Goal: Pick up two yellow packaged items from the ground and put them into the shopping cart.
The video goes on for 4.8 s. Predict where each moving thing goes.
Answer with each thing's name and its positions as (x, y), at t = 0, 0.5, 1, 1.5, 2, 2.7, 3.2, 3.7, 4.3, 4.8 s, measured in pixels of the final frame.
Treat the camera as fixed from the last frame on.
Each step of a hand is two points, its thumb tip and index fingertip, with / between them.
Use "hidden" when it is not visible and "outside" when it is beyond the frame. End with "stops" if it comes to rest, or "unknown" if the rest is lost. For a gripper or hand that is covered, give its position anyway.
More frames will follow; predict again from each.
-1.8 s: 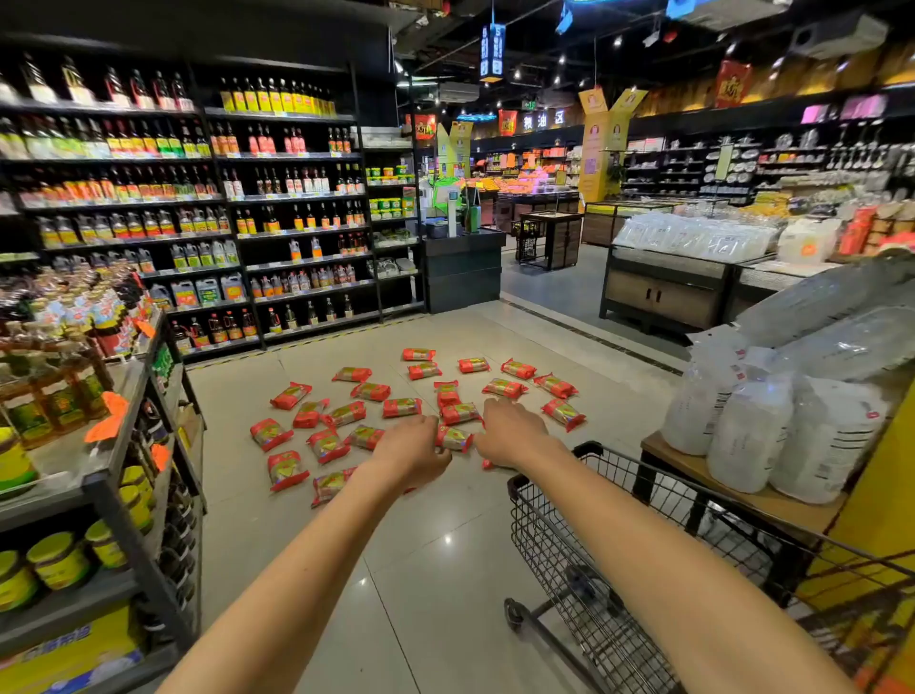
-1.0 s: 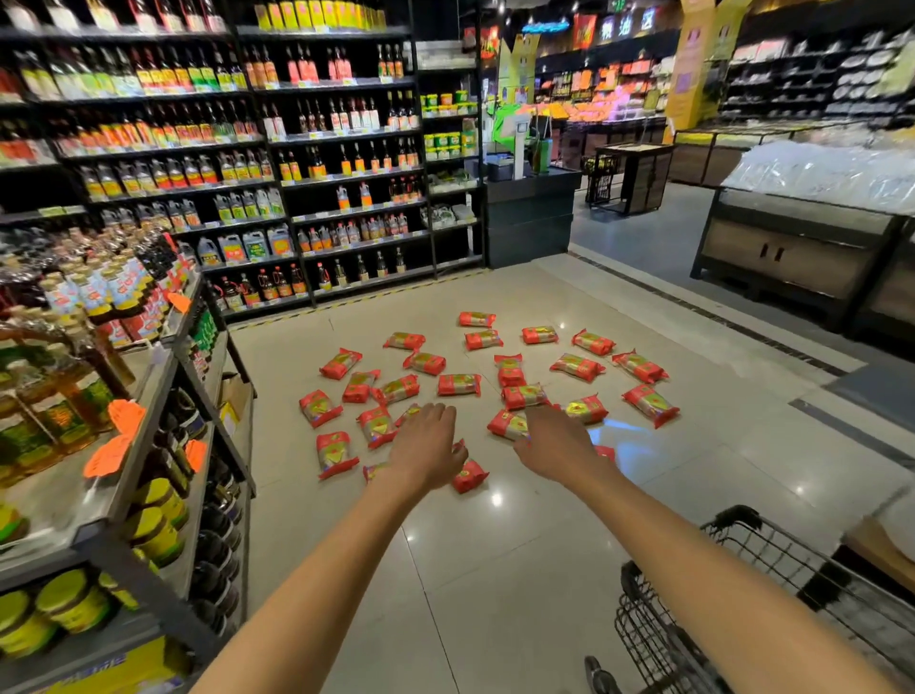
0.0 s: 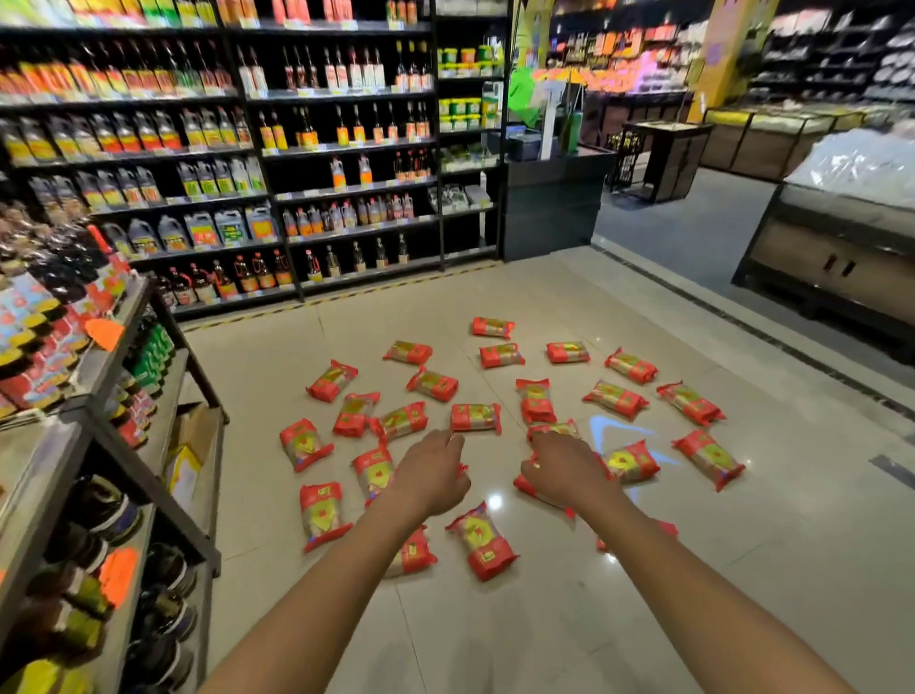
red and yellow noodle packet: (409, 554) (409, 554) (409, 554) (409, 554) (396, 555) (414, 500) (427, 353) (456, 304) (568, 485) outside
red and yellow noodle packet: (482, 541) (482, 541) (482, 541) (482, 541) (480, 546) (473, 499) (506, 372) (543, 326) (668, 674) outside
left hand: (463, 470)/(457, 435) (441, 394)/(439, 380) (443, 459)/(440, 457) (421, 535)/(423, 523) (408, 547)/(400, 530) (415, 481)/(404, 490) (433, 326)/(420, 343) (460, 271)/(453, 291) (608, 450)/(608, 454) outside
right hand: (524, 462)/(535, 449) (479, 388)/(486, 379) (469, 452)/(475, 450) (462, 531)/(471, 523) (479, 544)/(501, 535) (471, 489)/(485, 498) (501, 362)/(514, 369) (534, 315)/(552, 327) (636, 661)/outside unknown

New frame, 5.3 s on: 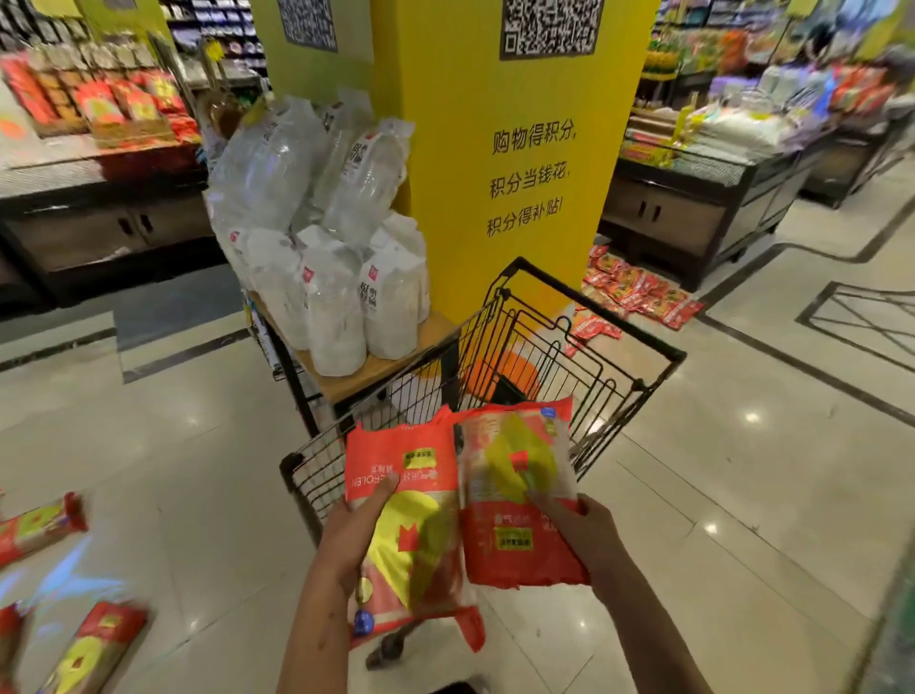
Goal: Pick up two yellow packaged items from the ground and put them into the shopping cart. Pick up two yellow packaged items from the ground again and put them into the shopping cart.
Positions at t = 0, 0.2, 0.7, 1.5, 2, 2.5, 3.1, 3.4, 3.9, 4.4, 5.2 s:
red and yellow noodle packet: (407, 527) (424, 467) (436, 425) (442, 509) (433, 510) (441, 520) (442, 515) (442, 515) (442, 515) hidden hidden
red and yellow noodle packet: (519, 491) (512, 417) (491, 369) (483, 464) (481, 471) (484, 471) (484, 455) (484, 455) (484, 455) hidden hidden
left hand: (399, 478)/(396, 483) (410, 433)/(410, 439) (424, 398)/(414, 417) (430, 486)/(429, 515) (426, 498)/(417, 515) (436, 508)/(427, 525) (438, 477)/(421, 495) (427, 452)/(408, 458) (343, 468)/(291, 470) outside unknown
right hand: (527, 490)/(541, 498) (519, 429)/(533, 434) (495, 388)/(507, 401) (491, 489)/(501, 489) (495, 494)/(501, 489) (496, 495)/(502, 490) (481, 459)/(481, 453) (439, 423)/(430, 417) (334, 434)/(302, 425) outside unknown

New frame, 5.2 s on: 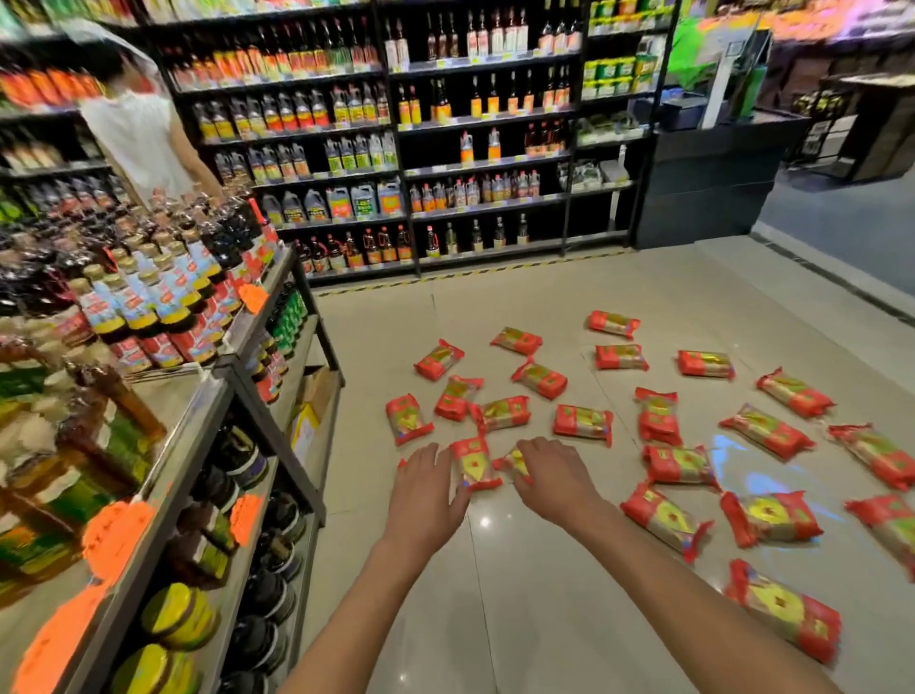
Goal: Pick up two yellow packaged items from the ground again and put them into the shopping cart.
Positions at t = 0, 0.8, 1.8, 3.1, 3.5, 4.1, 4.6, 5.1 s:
red and yellow noodle packet: (418, 496) (418, 496) (419, 485) (422, 448) (437, 391) (501, 353) (642, 344) outside
red and yellow noodle packet: (475, 464) (475, 464) (475, 464) (476, 434) (493, 381) (566, 357) (728, 399) outside
left hand: (462, 488)/(448, 462) (409, 350)/(401, 352) (420, 482)/(416, 480) (422, 441)/(411, 450) (434, 386)/(423, 389) (496, 346)/(489, 346) (633, 342)/(628, 335) outside/(912, 423)
right hand: (515, 470)/(520, 449) (462, 346)/(466, 337) (482, 469)/(494, 467) (481, 442)/(491, 440) (494, 393)/(504, 391) (564, 373)/(579, 371) (714, 424)/(739, 431) outside

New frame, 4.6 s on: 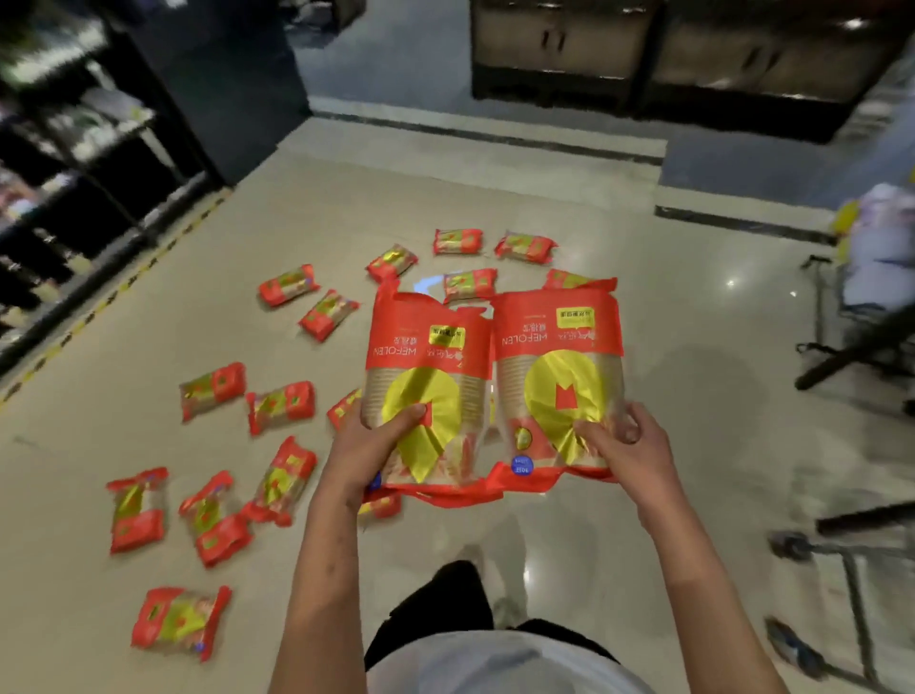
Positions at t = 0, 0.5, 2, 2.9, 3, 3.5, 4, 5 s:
red and yellow noodle packet: (426, 393) (702, 288) outside outside outside outside outside outside
red and yellow noodle packet: (559, 386) (850, 359) outside outside outside outside outside outside
left hand: (425, 412)/(405, 400) (698, 298)/(670, 288) outside outside outside outside outside outside
right hand: (578, 429)/(594, 410) (844, 406)/(875, 419) outside outside outside outside outside outside

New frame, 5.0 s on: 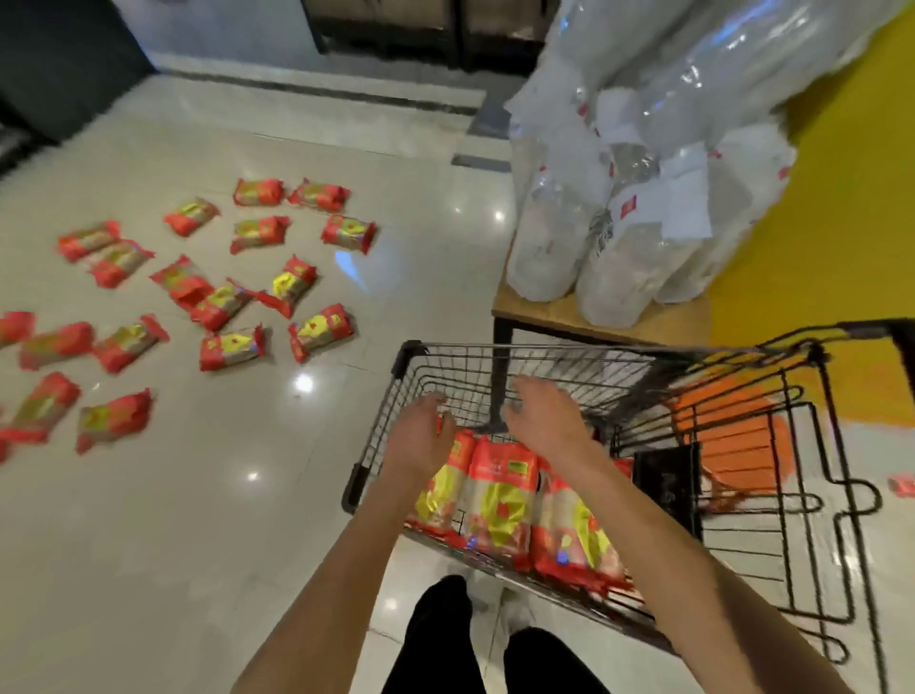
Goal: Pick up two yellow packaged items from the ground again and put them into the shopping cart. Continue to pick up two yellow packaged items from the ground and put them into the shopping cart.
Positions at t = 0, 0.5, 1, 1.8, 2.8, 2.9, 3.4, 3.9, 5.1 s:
left hand: (450, 413)/(441, 402) (229, 519)/(217, 492) outside outside outside outside outside outside outside
right hand: (506, 402)/(513, 390) (258, 486)/(266, 454) outside outside outside outside outside outside outside

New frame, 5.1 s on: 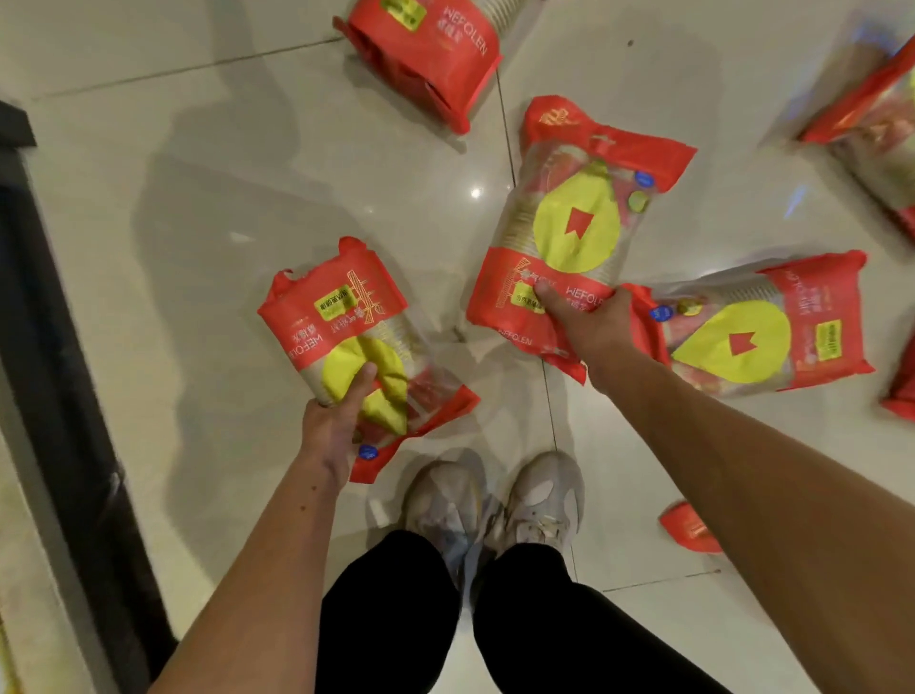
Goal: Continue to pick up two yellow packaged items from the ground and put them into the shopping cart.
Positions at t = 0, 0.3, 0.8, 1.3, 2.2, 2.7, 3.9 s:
red and yellow noodle packet: (365, 361) (364, 381) hidden hidden hidden hidden hidden
red and yellow noodle packet: (572, 236) (558, 280) hidden hidden hidden hidden hidden
left hand: (375, 366)/(368, 377) (381, 384)/(364, 393) unknown
right hand: (537, 283)/(590, 291) (526, 318)/(591, 324) unknown

